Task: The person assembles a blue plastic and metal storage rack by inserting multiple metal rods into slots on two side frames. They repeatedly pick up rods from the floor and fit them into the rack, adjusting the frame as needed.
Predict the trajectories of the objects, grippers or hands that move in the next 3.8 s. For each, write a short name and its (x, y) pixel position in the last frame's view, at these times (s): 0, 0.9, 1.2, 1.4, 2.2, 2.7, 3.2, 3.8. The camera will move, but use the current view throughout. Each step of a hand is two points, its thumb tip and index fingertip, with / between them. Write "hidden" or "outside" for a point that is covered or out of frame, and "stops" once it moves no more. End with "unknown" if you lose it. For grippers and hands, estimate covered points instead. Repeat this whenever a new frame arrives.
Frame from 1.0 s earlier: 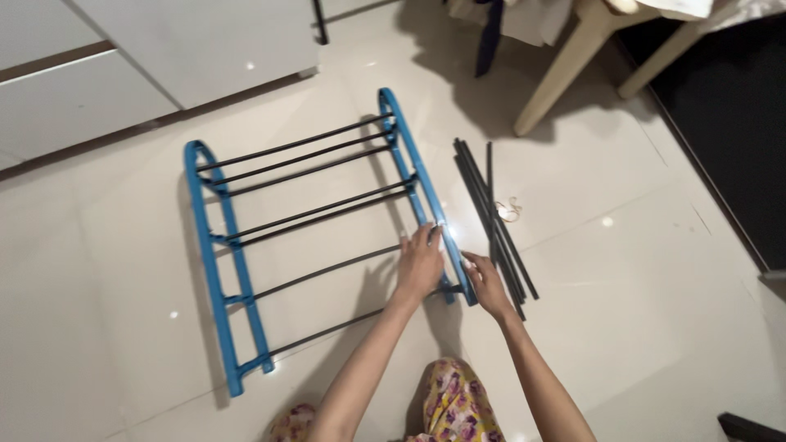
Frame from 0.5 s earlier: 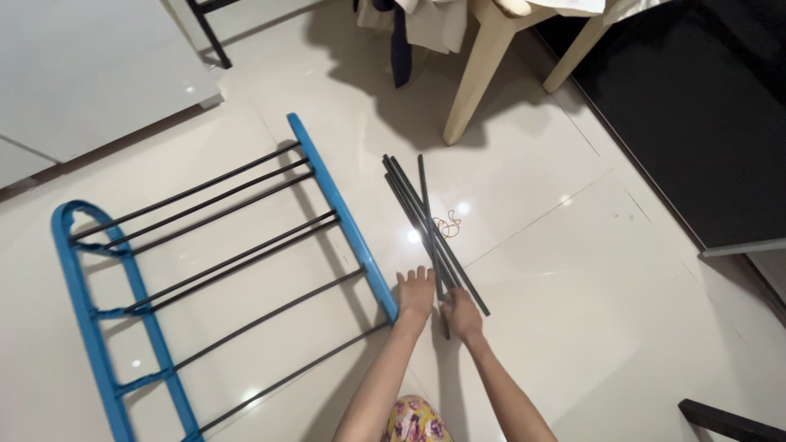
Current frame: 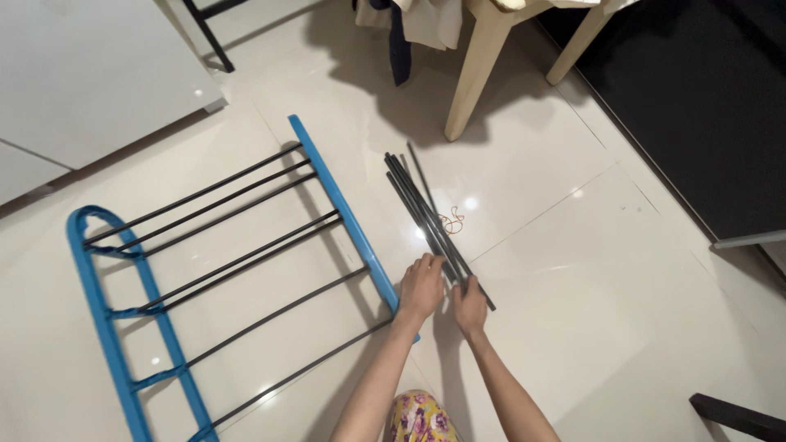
blue plastic rack with black metal rods: (243, 276) (243, 276) (258, 290) (259, 289) (268, 295) (279, 294) (276, 297) (273, 299)
black metal rod: (440, 223) (263, 312) (295, 288) (308, 269) (325, 289) (285, 298) (278, 293) (277, 285)
left hand: (439, 276)/(442, 258) (95, 339)/(104, 327) (121, 381)/(118, 368) (132, 403)/(98, 369) (158, 390)/(122, 380) (144, 351)/(125, 339) (145, 354)/(126, 347) (142, 353)/(129, 351)
right hand: (458, 284)/(465, 281) (342, 304)/(346, 298) (350, 271)/(348, 248) (358, 271)/(341, 253) (360, 283)/(357, 276) (314, 295)/(333, 286) (301, 292)/(330, 288) (285, 287)/(313, 284)

